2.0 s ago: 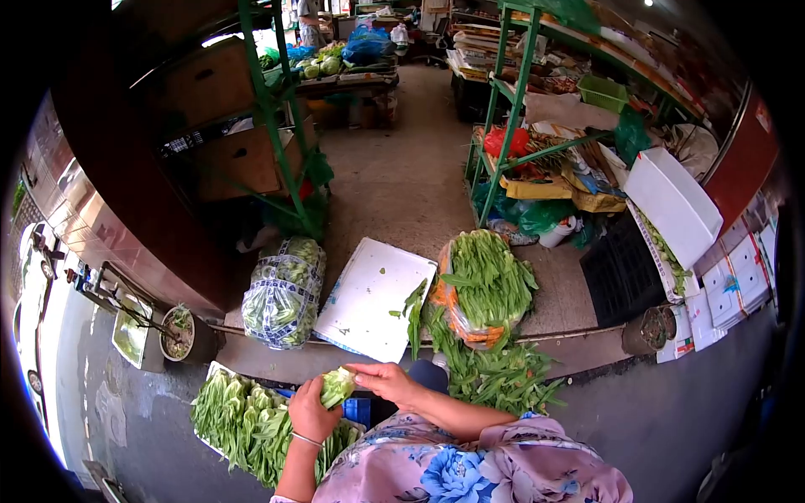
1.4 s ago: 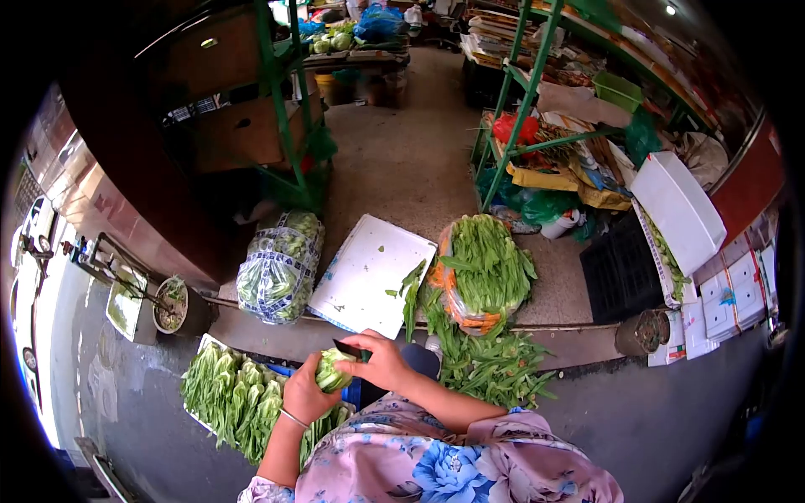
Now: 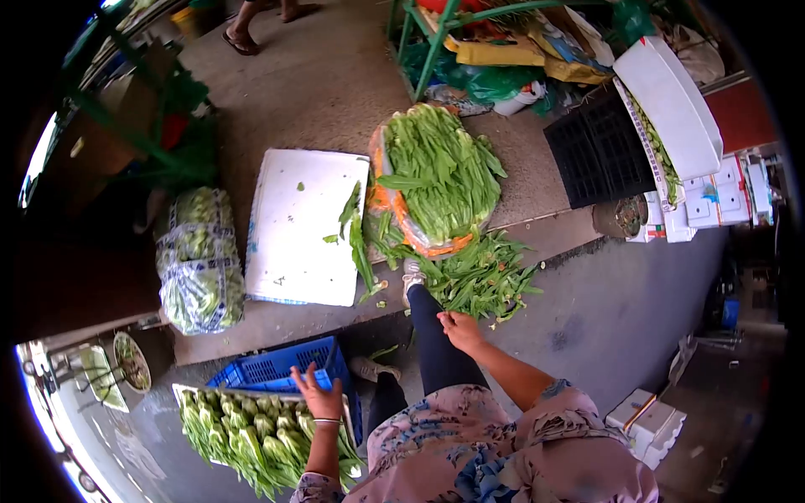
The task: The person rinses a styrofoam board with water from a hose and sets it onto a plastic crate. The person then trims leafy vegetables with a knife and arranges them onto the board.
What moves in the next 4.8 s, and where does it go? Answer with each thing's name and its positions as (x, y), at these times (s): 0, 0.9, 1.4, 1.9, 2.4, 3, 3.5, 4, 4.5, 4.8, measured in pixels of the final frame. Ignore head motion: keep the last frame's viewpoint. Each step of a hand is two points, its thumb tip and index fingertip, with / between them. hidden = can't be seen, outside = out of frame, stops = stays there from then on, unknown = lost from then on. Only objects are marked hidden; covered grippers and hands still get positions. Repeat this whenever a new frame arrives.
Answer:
small knife with green handle: hidden hidden hidden (374, 432) (336, 501) (419, 420) (441, 432) (323, 446) (246, 441) (236, 432)
head of long-leaf lettuce: hidden (478, 157) (410, 257) (332, 358) (312, 420) (336, 462) (286, 459) (299, 452) (296, 459) (282, 450)
left hand: (336, 382)/(313, 364) (434, 247)/(426, 240) (445, 171)/(427, 151) (366, 423)/(321, 403) (342, 493)/(307, 480) (356, 492)/(335, 481) (287, 480)/(265, 481) (290, 487)/(278, 489) (292, 470)/(270, 470) (293, 467)/(269, 466)
right hand: (441, 316)/(442, 316) (473, 138)/(482, 139) (445, 204)/(445, 186) (396, 447)/(364, 399) outside/(316, 482) (391, 417)/(386, 396) (410, 427)/(410, 418) (257, 466)/(259, 460) (249, 445)/(252, 439) (243, 436)/(243, 431)

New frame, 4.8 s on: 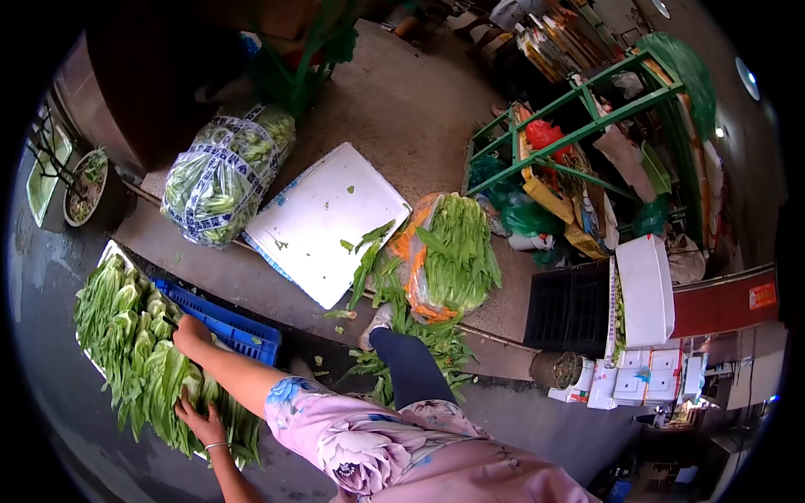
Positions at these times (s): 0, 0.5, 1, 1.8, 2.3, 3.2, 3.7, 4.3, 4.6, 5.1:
small knife with green handle: (171, 322) hidden hidden hidden hidden (513, 411) (508, 404) (504, 398) (509, 404) (540, 381)
head of long-leaf lettuce: (488, 262) (488, 262) (488, 262) (490, 270) (515, 286) (392, 375) (391, 412) (406, 382) (398, 404) (356, 393)
left hand: (207, 407)/(181, 387) (258, 382)/(231, 364) (459, 337)/(457, 321) (479, 324)/(471, 320) (534, 266)/(512, 257) (487, 425)/(469, 386) (482, 462)/(468, 409) (476, 433)/(462, 383) (483, 450)/(458, 381) (377, 417)/(346, 373)
right hand: (176, 333)/(178, 328) (441, 325)/(442, 328) (510, 356)/(507, 359) (501, 260)/(501, 269) (540, 281)/(540, 276) (531, 422)/(509, 368) (522, 430)/(503, 400) (500, 401)/(474, 391) (486, 415)/(479, 390) (533, 367)/(527, 355)

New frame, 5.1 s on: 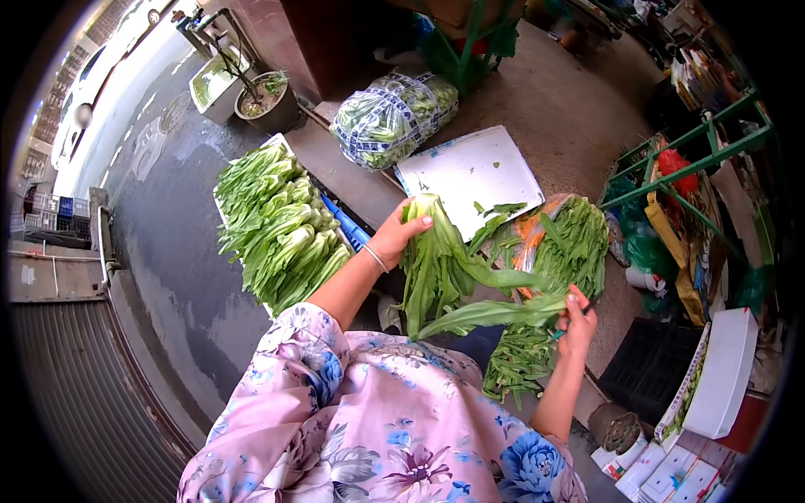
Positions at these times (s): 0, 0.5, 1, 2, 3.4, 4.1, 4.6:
small knife with green handle: (575, 318) hidden hidden hidden hidden hidden (520, 234)
head of long-leaf lettuce: (430, 258) (456, 241) (471, 263) (250, 198) hidden hidden hidden
bunch of two lettuce heads: hidden hidden hidden hidden (583, 211) (576, 230) (478, 216)
left hand: (430, 220)/(428, 199) (461, 255)/(458, 216) (380, 256)/(377, 250) (349, 360)/(349, 356) (522, 300)/(518, 302) (571, 255)/(574, 226) (473, 230)/(478, 188)
right hand: (571, 295)/(572, 288) (468, 241)/(481, 223) (536, 267)/(544, 264) (270, 182)/(266, 171) (583, 201)/(592, 199) (583, 237)/(594, 217) (522, 237)/(526, 217)

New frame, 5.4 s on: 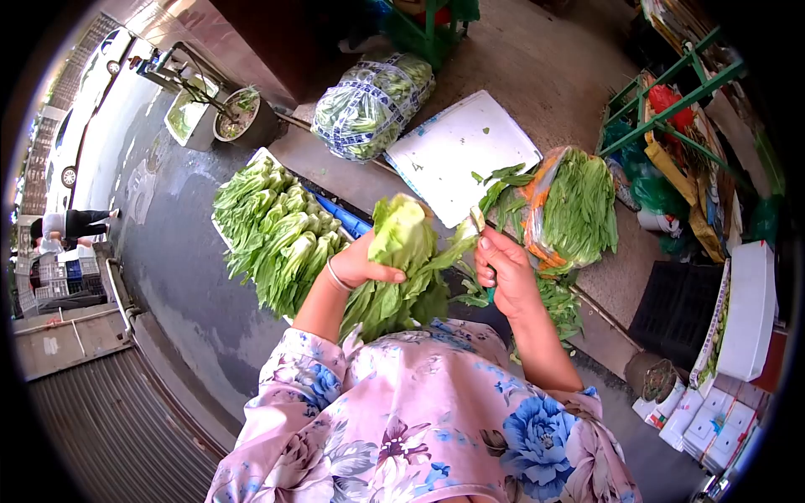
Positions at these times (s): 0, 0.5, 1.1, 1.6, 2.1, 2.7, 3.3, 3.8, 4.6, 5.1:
small knife with green handle: (484, 251) (444, 245) (429, 231) (474, 190) hidden hidden hidden (581, 223) hidden hidden
bunch of two lettuce heads: (400, 264) (391, 268) (395, 268) (417, 254) (424, 236) (437, 256) (444, 279) (499, 207) (265, 236) (246, 221)
left hand: (402, 281)/(416, 224) (360, 250)/(391, 215) (371, 250)/(405, 223) (394, 226)/(421, 208) (413, 218)/(424, 184) (418, 237)/(413, 205) (428, 249)/(425, 242) (463, 277)/(461, 293) (259, 234)/(279, 217) (231, 222)/(241, 224)
right hand: (481, 240)/(471, 223) (452, 247)/(448, 212) (434, 242)/(420, 218) (471, 209)/(485, 184) (463, 204)/(475, 182) (484, 224)/(494, 206) (473, 255)/(475, 229) (564, 202)/(576, 179) (418, 292)/(420, 254) (459, 300)/(460, 288)

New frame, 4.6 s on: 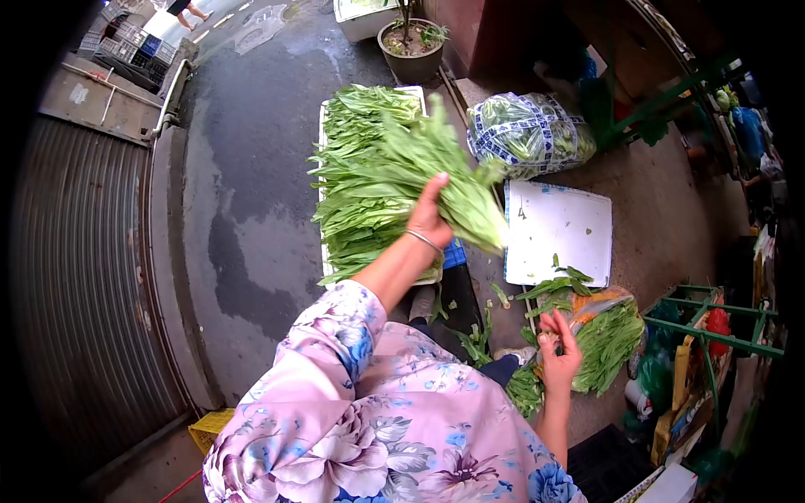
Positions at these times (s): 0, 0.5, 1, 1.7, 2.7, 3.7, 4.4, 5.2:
small knife with green handle: hidden hidden hidden hidden hidden (673, 334) (668, 307) (672, 336)
bunch of two lettuce heads: (443, 179) (383, 134) (433, 142) hidden hidden hidden hidden hidden
bunch of two lettuce heads: hidden hidden hidden hidden (679, 343) (655, 289) (623, 254) (620, 285)
left hand: (445, 174)/(466, 175) (371, 123)/(374, 132) (436, 136)/(414, 132) (572, 351)/(567, 347) (606, 343)/(602, 336) (620, 326)/(649, 249) (577, 281)/(621, 235) (574, 305)/(610, 233)
right hand: (538, 338)/(561, 311) (511, 349)/(516, 340) (549, 354)/(552, 348) (640, 339)/(644, 345) (671, 345)/(681, 354) (680, 326)/(672, 310) (664, 315)/(690, 276) (672, 339)/(673, 306)

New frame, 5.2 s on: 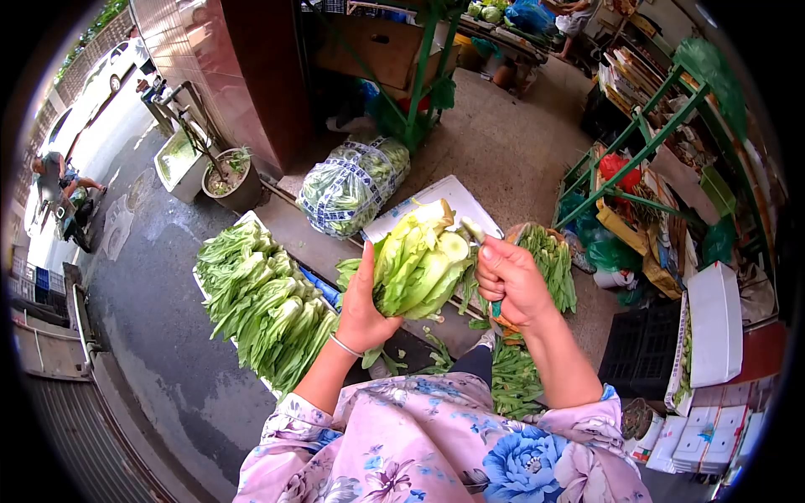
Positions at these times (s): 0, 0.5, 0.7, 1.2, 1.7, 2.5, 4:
small knife with green handle: (483, 258) (485, 233) (486, 223) (474, 223) (498, 236) (527, 254) (406, 299)
bunch of two lettuce heads: (415, 264) (388, 277) (406, 274) (411, 283) (436, 282) (462, 285) (365, 372)
left hand: (398, 306)/(364, 243) (370, 308)/(385, 262) (380, 304)/(405, 257) (382, 315)/(410, 257) (396, 321)/(429, 271) (440, 321)/(461, 269) (353, 371)/(381, 328)
right hand: (482, 261)/(464, 238) (480, 286)/(480, 268) (489, 234)/(483, 196) (471, 229)/(457, 197) (525, 220)/(511, 209) (519, 260)/(519, 238) (387, 331)/(395, 292)

